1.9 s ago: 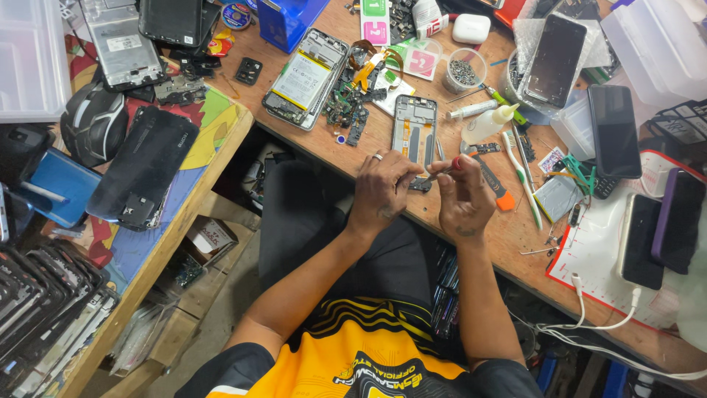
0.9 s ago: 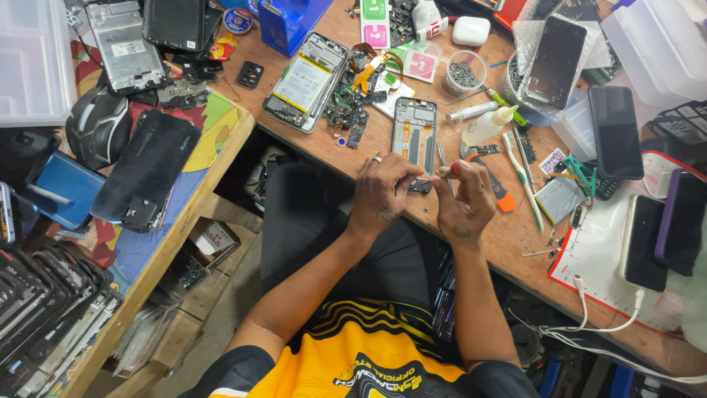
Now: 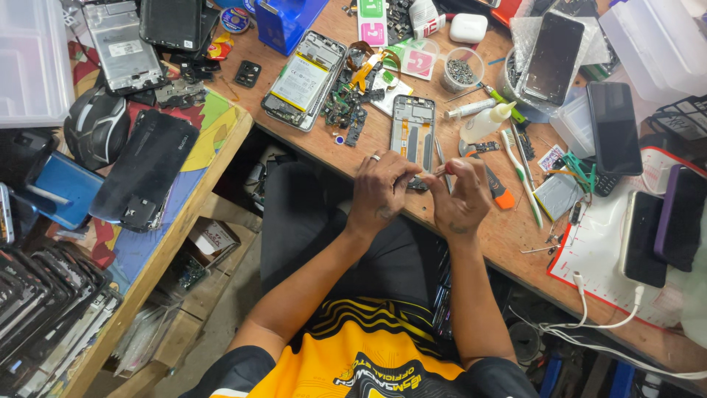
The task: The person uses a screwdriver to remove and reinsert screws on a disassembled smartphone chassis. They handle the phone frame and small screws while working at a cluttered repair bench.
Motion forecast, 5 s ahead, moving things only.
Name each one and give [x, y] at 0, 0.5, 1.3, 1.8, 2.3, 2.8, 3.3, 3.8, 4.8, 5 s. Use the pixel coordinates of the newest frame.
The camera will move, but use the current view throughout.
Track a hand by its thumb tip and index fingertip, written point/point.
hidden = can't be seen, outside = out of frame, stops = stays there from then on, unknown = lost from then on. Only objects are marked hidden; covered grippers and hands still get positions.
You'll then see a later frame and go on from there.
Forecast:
red-capped precision screwdriver: [441, 171] [442, 171] [444, 170] [451, 163] [462, 164] [476, 168] [475, 166] [453, 159] [433, 167] [429, 168]
gray phone chassis with orange flex cable: [412, 135] [411, 135] [411, 135] [411, 136] [412, 136] [429, 144] [429, 144] [422, 121] [419, 128] [418, 129]
left hand: [412, 174]/[417, 170] [413, 173]/[417, 169] [413, 173]/[416, 170] [413, 171]/[417, 169] [425, 181]/[420, 175] [451, 101]/[451, 97] [455, 77]/[461, 72] [410, 161]/[423, 146] [408, 168]/[417, 158] [411, 170]/[417, 160]
right hand: [426, 177]/[450, 159] [431, 176]/[455, 158] [431, 177]/[459, 156] [438, 170]/[475, 144] [451, 169]/[497, 147] [463, 173]/[515, 157] [462, 173]/[511, 156] [440, 167]/[478, 147] [416, 172]/[444, 156] [416, 172]/[442, 155]

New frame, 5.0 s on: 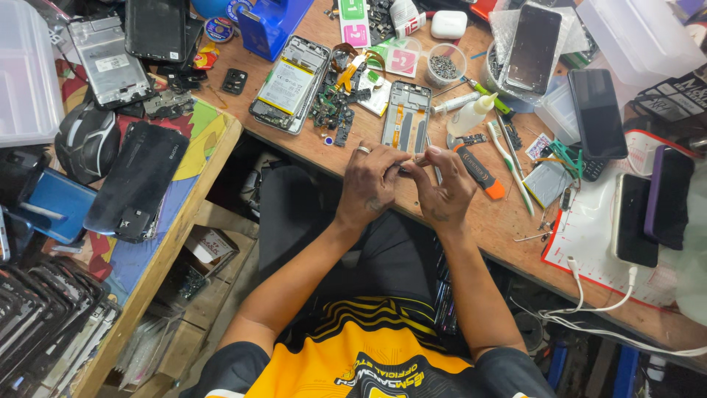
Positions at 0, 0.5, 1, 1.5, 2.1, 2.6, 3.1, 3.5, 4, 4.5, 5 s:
red-capped precision screwdriver: [419, 161] [422, 164] [429, 163] [436, 161] [436, 163] [436, 162] [429, 163] [434, 158] [438, 157] [429, 167] [430, 167]
left hand: [401, 164]/[406, 154] [401, 172]/[409, 160] [408, 180]/[409, 164] [409, 181]/[410, 162] [407, 182]/[408, 161] [407, 183]/[409, 162] [407, 182]/[409, 161] [407, 183]/[408, 162] [407, 184]/[407, 162] [407, 184]/[407, 162] [407, 183]/[406, 173]
right hand: [406, 166]/[430, 147] [411, 175]/[430, 155] [425, 166]/[447, 147] [433, 166]/[447, 145] [425, 168]/[447, 149] [430, 168]/[448, 145] [419, 175]/[443, 151] [421, 168]/[451, 141] [430, 168]/[460, 139] [416, 170]/[439, 154] [432, 167]/[445, 145]

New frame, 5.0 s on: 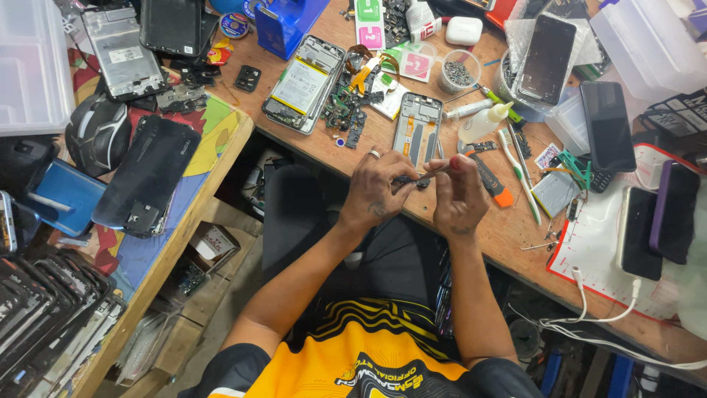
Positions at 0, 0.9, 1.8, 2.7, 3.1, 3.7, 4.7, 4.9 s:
red-capped precision screwdriver: [437, 171] [442, 167] [474, 162] [466, 163] [430, 149] [414, 151] [413, 158] [409, 159]
left hand: [414, 187]/[414, 177] [414, 189]/[413, 173] [418, 168]/[416, 162] [413, 131]/[417, 121] [404, 190]/[396, 155] [406, 186]/[398, 161] [404, 183]/[399, 168] [405, 183]/[400, 168]
right hand: [439, 172]/[454, 151] [427, 173]/[455, 151] [464, 165]/[516, 149] [453, 171]/[499, 150] [419, 163]/[449, 134] [406, 161]/[430, 133] [400, 169]/[419, 144] [404, 166]/[414, 146]

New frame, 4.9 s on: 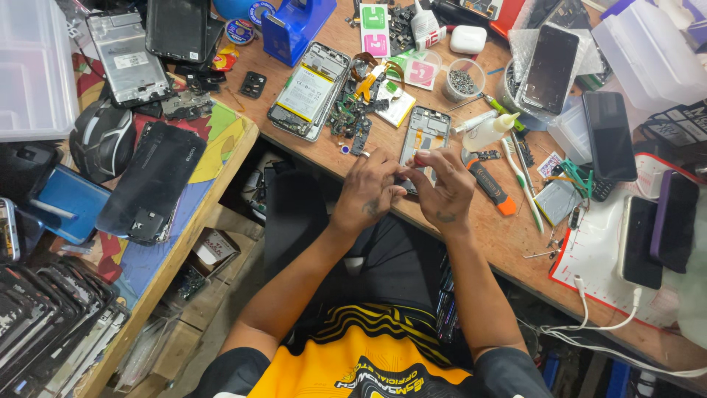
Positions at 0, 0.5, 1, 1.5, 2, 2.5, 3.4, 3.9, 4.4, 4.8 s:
red-capped precision screwdriver: [413, 165] [416, 165] [415, 166] [418, 166] [419, 159] [420, 158] [423, 157] [423, 154] [438, 153] [456, 154]
left hand: [408, 189]/[403, 173] [406, 188]/[404, 174] [406, 188]/[403, 173] [408, 189]/[404, 174] [409, 191]/[404, 162] [410, 189]/[401, 160] [410, 192]/[402, 162] [411, 190]/[402, 163] [409, 190]/[402, 165] [403, 163]/[401, 160]
right hand: [407, 171]/[418, 152] [402, 171]/[421, 150] [403, 175]/[422, 154] [407, 174]/[424, 154] [412, 166]/[426, 144] [417, 167]/[432, 142] [409, 166]/[436, 138] [413, 167]/[440, 137] [425, 163]/[465, 136] [440, 161]/[489, 139]

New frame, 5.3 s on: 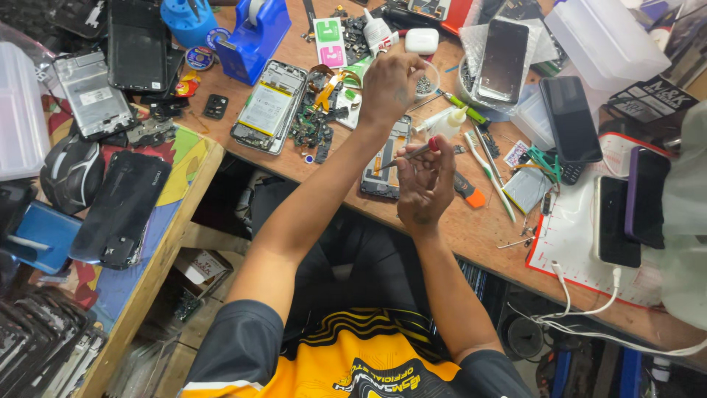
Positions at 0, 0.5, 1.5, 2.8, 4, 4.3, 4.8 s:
red-capped precision screwdriver: [414, 153] [406, 154] [375, 172] [376, 170] [376, 172] [379, 169] [373, 172]
left hand: [423, 69]/[421, 67] [371, 128]/[374, 123] [367, 194]/[365, 176] stops
right hand: [401, 163]/[441, 137] [395, 165]/[434, 136] [361, 178]/[381, 160] [374, 181]/[382, 159] [375, 182]/[381, 163] [374, 178]/[382, 157] [365, 188]/[380, 163]

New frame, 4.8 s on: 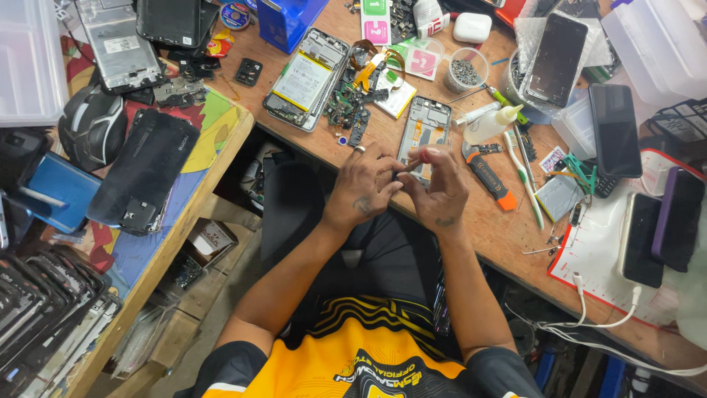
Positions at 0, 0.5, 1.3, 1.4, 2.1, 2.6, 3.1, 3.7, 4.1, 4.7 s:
red-capped precision screwdriver: [414, 165] [424, 164] [421, 156] [424, 154] [473, 151] [469, 157] [462, 166] [465, 167] [465, 159] [465, 159]
left hand: [401, 187]/[401, 169] [400, 188]/[396, 166] [400, 190]/[394, 170] [400, 189]/[395, 169] [400, 155]/[400, 152] [469, 70]/[470, 65] [430, 136]/[432, 125] [415, 189]/[409, 171] [413, 183]/[408, 166] [409, 177]/[412, 146]
right hand: [401, 180]/[424, 157] [412, 172]/[431, 153] [411, 167]/[436, 138] [414, 166]/[440, 139] [459, 158]/[508, 137] [461, 167]/[479, 145] [457, 171]/[464, 157] [455, 171]/[463, 162] [445, 179]/[451, 167] [430, 178]/[437, 162]

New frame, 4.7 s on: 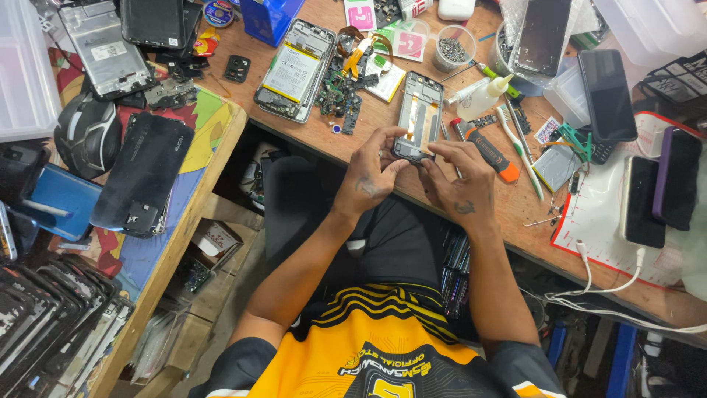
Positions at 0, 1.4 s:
right hand: [428, 161]/[433, 143] [419, 180]/[420, 166]

